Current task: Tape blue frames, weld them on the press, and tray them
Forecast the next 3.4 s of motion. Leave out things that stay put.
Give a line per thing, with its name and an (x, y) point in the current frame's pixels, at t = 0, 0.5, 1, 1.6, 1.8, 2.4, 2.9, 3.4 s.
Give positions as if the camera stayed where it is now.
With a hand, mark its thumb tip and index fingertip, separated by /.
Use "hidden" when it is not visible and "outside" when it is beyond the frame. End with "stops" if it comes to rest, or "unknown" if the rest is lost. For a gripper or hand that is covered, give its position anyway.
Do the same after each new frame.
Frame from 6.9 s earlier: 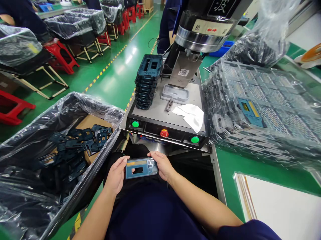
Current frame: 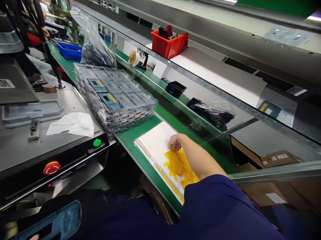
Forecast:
blue plastic frame: hidden hidden outside outside outside outside outside (12, 217)
yellow tape strip: hidden hidden (113, 152) (13, 233) outside outside outside outside
right hand: (170, 147)/(172, 146) (168, 143)/(168, 142) (116, 144)/(115, 141) (46, 206)/(51, 199) (43, 221)/(45, 216) outside outside (55, 204)/(26, 189)

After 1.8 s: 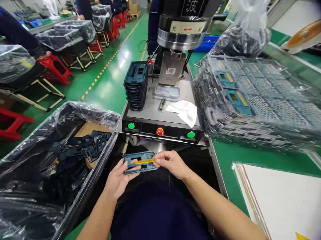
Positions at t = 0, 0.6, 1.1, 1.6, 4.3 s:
blue plastic frame: (140, 162) (144, 164) (141, 165) (150, 147) (169, 89)
yellow tape strip: (144, 161) (137, 172) (137, 170) (145, 152) (167, 89)
left hand: (129, 161)/(131, 158) (132, 163)/(135, 159) (135, 168)/(134, 160) (122, 158)/(122, 154) (121, 151)/(120, 145)
right hand: (155, 161)/(154, 159) (151, 179)/(145, 178) (153, 174)/(148, 160) (160, 158)/(156, 138) (176, 120)/(176, 127)

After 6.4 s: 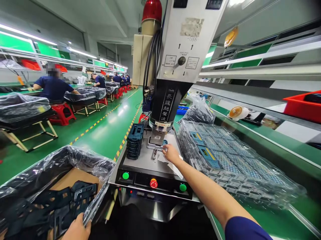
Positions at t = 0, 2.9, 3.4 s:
blue plastic frame: (158, 143) (142, 189) outside
yellow tape strip: hidden (135, 191) (119, 233)
left hand: (86, 217)/(85, 217) (95, 212)/(91, 205) (115, 229)/(114, 239)
right hand: (163, 150)/(163, 148) (144, 195)/(148, 203) (125, 235)/(127, 239)

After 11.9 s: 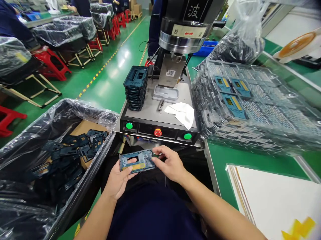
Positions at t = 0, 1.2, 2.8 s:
blue plastic frame: (137, 161) (167, 96) (166, 91)
yellow tape strip: (136, 167) (164, 100) (162, 93)
left hand: (133, 165)/(130, 158) (100, 164)/(96, 161) (100, 165)/(95, 160)
right hand: (153, 158)/(152, 152) (171, 105)/(173, 93) (165, 95)/(164, 94)

